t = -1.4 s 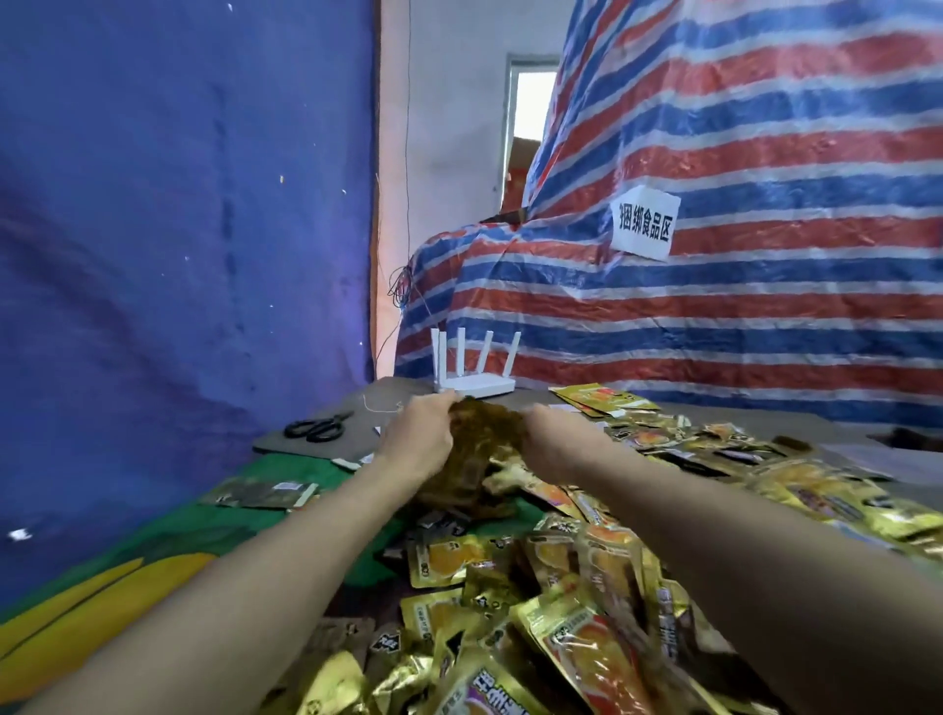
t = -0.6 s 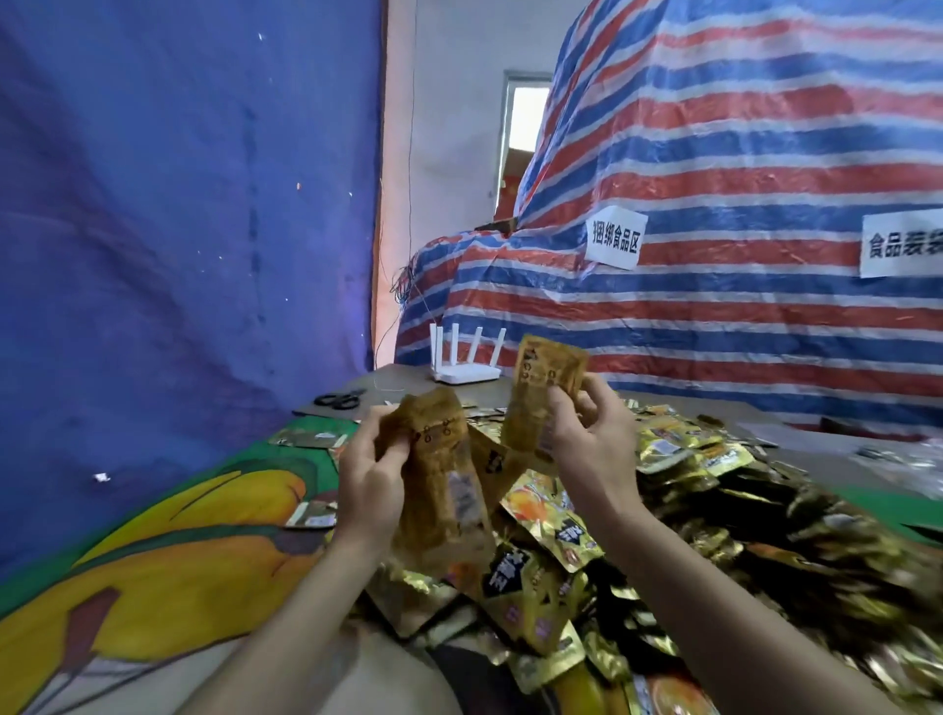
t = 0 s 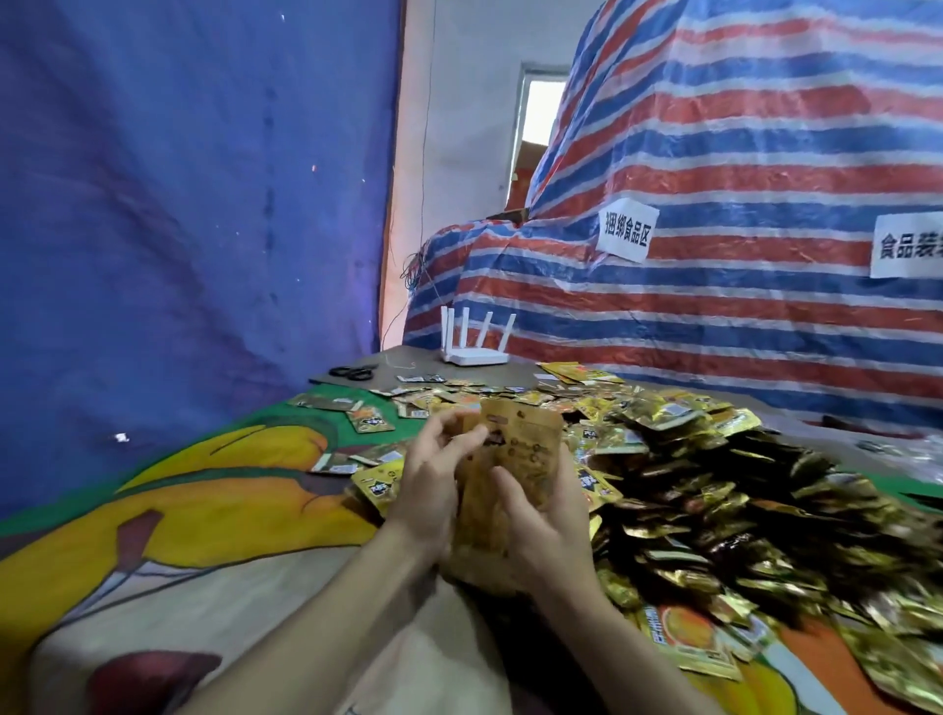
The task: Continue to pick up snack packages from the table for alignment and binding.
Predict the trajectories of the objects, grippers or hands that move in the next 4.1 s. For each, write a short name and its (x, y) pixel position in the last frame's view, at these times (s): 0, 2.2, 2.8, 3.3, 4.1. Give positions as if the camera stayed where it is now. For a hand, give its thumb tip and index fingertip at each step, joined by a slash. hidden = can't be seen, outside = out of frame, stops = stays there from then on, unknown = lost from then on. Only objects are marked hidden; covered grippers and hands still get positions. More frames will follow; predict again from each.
stack of gold snack packets: (504, 494) (761, 590) (772, 617) (772, 602) (689, 525)
left hand: (486, 432)/(487, 414) (838, 612)/(785, 505) (871, 648)/(780, 510) (860, 639)/(780, 511) (732, 545)/(745, 505)
right hand: (497, 474)/(507, 436) (884, 614)/(856, 581) outside outside (752, 518)/(755, 528)

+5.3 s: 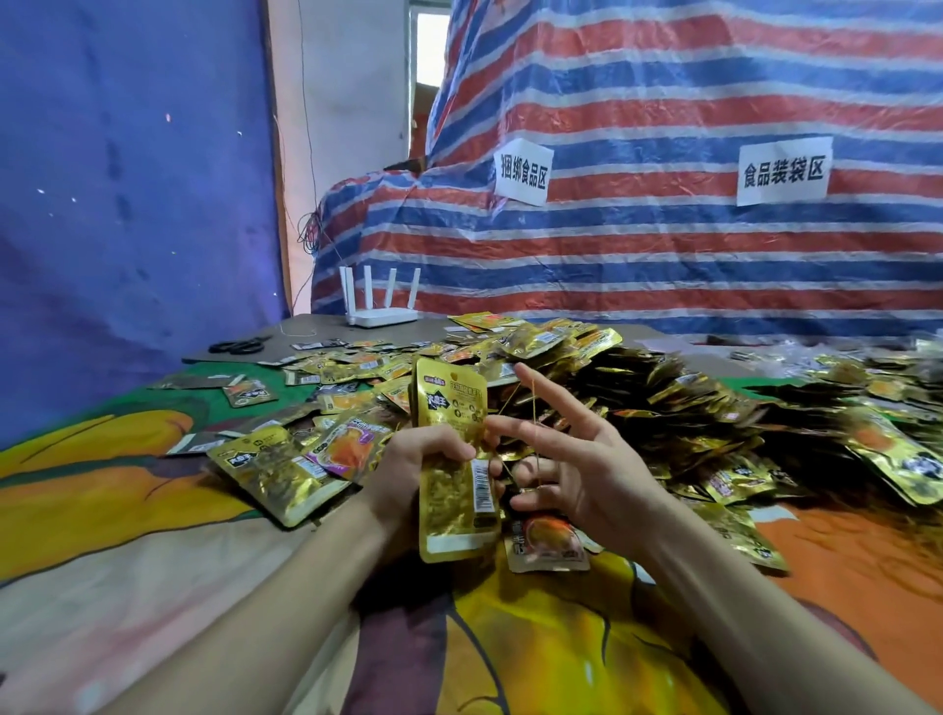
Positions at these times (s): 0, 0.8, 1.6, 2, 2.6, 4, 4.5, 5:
stack of gold snack packets: (454, 460) (438, 422) (443, 456) (487, 426) (465, 376) hidden hidden (486, 367)
stack of gold snack packets: hidden hidden hidden hidden hidden hidden (255, 383) (262, 415)
thin rubber band: (533, 427) (428, 440) hidden hidden hidden hidden hidden hidden
left hand: (477, 459)/(502, 456) (416, 379)/(446, 393) (444, 404)/(459, 412) (445, 377)/(439, 378) (406, 351)/(407, 352) (264, 397)/(269, 386) (250, 385)/(231, 376) (248, 421)/(256, 391)
right hand: (515, 438)/(509, 366) (392, 494)/(434, 389) (452, 472)/(465, 420) (458, 435)/(495, 378) (448, 373)/(476, 369) (338, 408)/(351, 394) (324, 379)/(339, 365) (312, 395)/(328, 385)

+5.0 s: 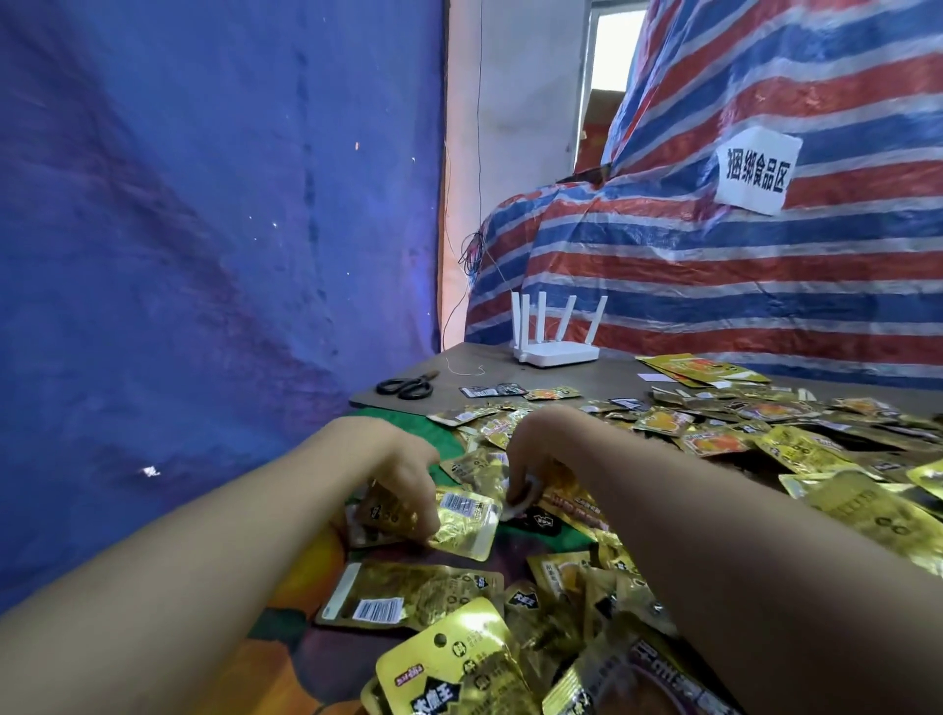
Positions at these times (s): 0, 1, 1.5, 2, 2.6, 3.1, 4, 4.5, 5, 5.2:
stack of gold snack packets: (442, 516) (409, 472) (411, 481) (721, 594) (716, 685) outside outside outside hidden hidden
left hand: (427, 533)/(433, 471) (421, 507)/(410, 461) (444, 444)/(425, 413) (808, 651)/(686, 500) outside/(766, 678) outside outside unknown
right hand: (505, 486)/(530, 476) (496, 474)/(511, 455) (547, 438)/(588, 432) (758, 498)/(794, 537) (908, 576)/(826, 551) outside unknown

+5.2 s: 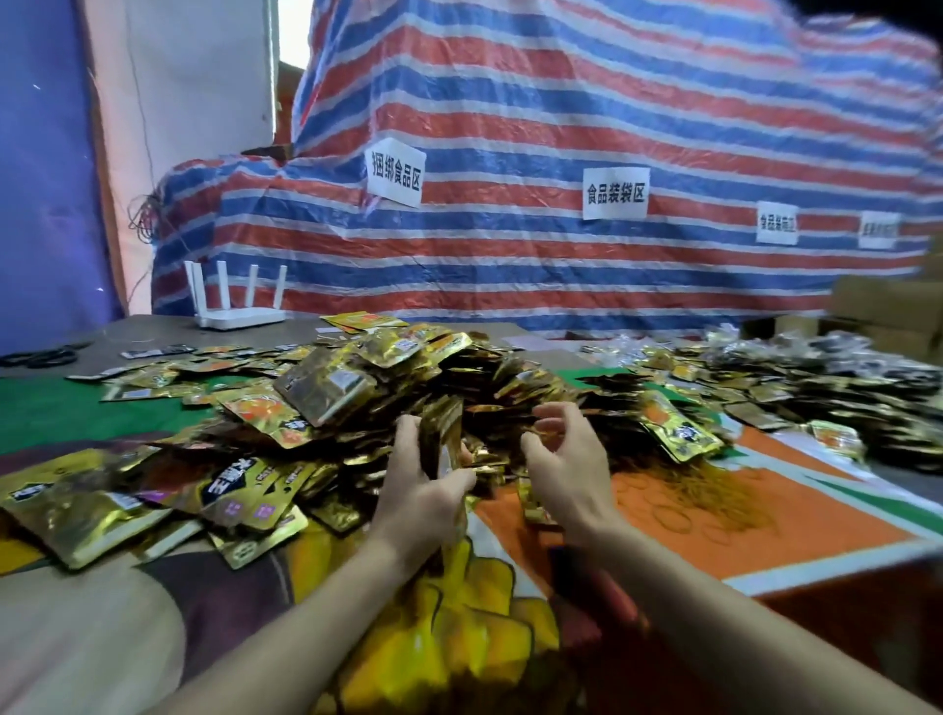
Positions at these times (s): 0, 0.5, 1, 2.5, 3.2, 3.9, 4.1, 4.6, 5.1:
stack of gold snack packets: (443, 464) (441, 474) (424, 476) (434, 489) (416, 474) (400, 462) (386, 447) (384, 442) (400, 437)
thin rubber band: hidden hidden hidden (465, 449) (478, 455) (478, 450) (440, 464) (411, 439) (409, 431)
left hand: (466, 480)/(451, 450) (473, 481)/(455, 450) (457, 463)/(443, 440) (468, 482)/(475, 465) (441, 456)/(458, 418) (423, 441)/(425, 429) (410, 426)/(414, 419) (402, 415)/(421, 403) (414, 423)/(447, 410)
right hand: (526, 434)/(530, 414) (673, 515)/(677, 519) (671, 494)/(672, 504) (468, 437)/(470, 434) (534, 443)/(539, 443) (451, 475)/(461, 411) (403, 512)/(431, 435) (370, 504)/(406, 415) (409, 500)/(421, 404)

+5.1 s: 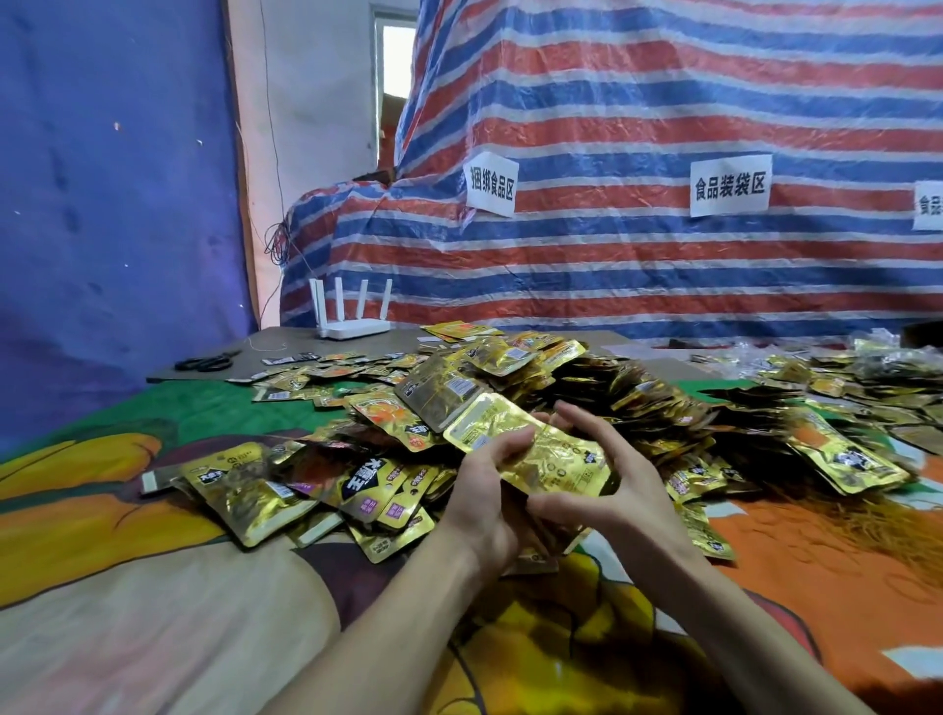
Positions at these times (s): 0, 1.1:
stack of gold snack packets: (528, 448) (312, 356)
left hand: (541, 434)/(574, 422) (324, 351)/(305, 362)
right hand: (541, 513)/(548, 415) (448, 442)/(456, 429)

